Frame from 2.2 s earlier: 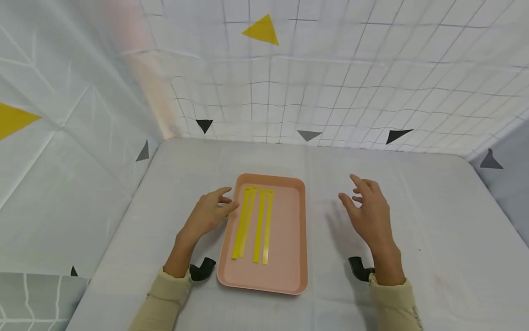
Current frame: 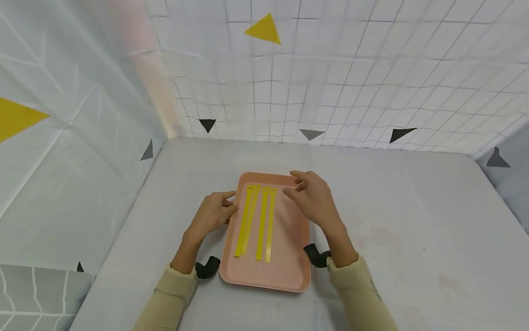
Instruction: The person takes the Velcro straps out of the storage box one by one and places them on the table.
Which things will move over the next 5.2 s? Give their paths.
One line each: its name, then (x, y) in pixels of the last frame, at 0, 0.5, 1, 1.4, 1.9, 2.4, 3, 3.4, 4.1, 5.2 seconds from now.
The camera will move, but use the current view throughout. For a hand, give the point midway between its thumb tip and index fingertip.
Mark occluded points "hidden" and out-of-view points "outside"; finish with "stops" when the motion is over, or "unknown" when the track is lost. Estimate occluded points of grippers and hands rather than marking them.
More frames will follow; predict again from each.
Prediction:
right hand: (291, 181) (282, 180) (280, 181) (280, 184) (279, 186) (278, 190) (279, 191) (278, 195) (279, 197) (280, 189)

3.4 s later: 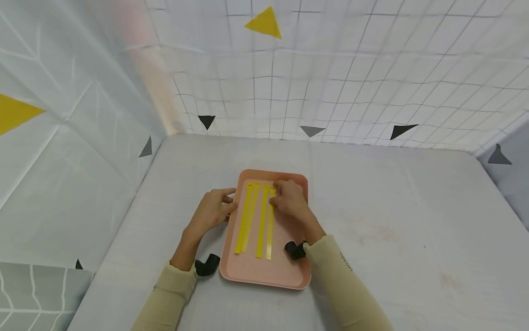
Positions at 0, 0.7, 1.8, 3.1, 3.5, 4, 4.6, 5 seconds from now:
yellow Velcro strap: (271, 222) (268, 225) (268, 224) (272, 218) (276, 221) (282, 220) (290, 222) (297, 224)
right hand: (278, 193) (280, 194) (280, 186) (280, 178) (285, 180) (290, 179) (297, 181) (302, 183)

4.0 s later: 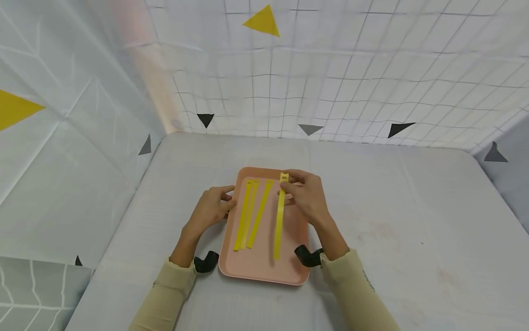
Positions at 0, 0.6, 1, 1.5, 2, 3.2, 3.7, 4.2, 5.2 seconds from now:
yellow Velcro strap: (280, 217) (288, 218) (296, 220) (301, 221) (304, 222) (319, 228) (321, 234) stops
right hand: (288, 177) (296, 178) (300, 180) (305, 182) (309, 183) (323, 190) (326, 195) (326, 196) (330, 199)

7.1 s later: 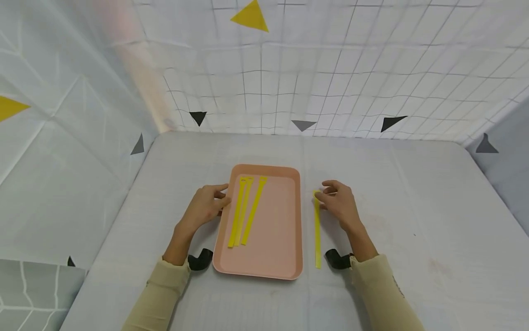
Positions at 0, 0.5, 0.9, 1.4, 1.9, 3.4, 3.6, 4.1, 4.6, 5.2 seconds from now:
right hand: (325, 189) (323, 185) (318, 181) (310, 181) (300, 182) (284, 181) (281, 180) (278, 179) (273, 180) (270, 182)

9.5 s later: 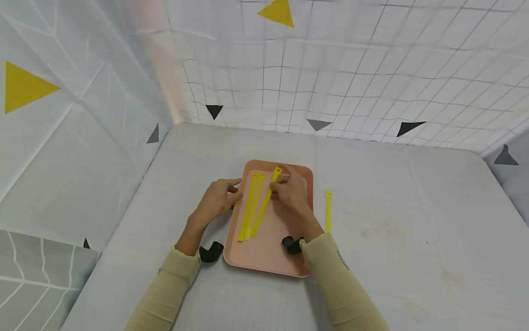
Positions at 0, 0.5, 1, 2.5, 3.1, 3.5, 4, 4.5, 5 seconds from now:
yellow Velcro strap: (267, 202) (266, 204) (269, 203) (288, 208) (295, 212) (303, 213) (310, 215) (319, 219) (327, 222)
right hand: (279, 174) (279, 174) (284, 173) (299, 180) (306, 183) (313, 184) (321, 185) (329, 190) (338, 194)

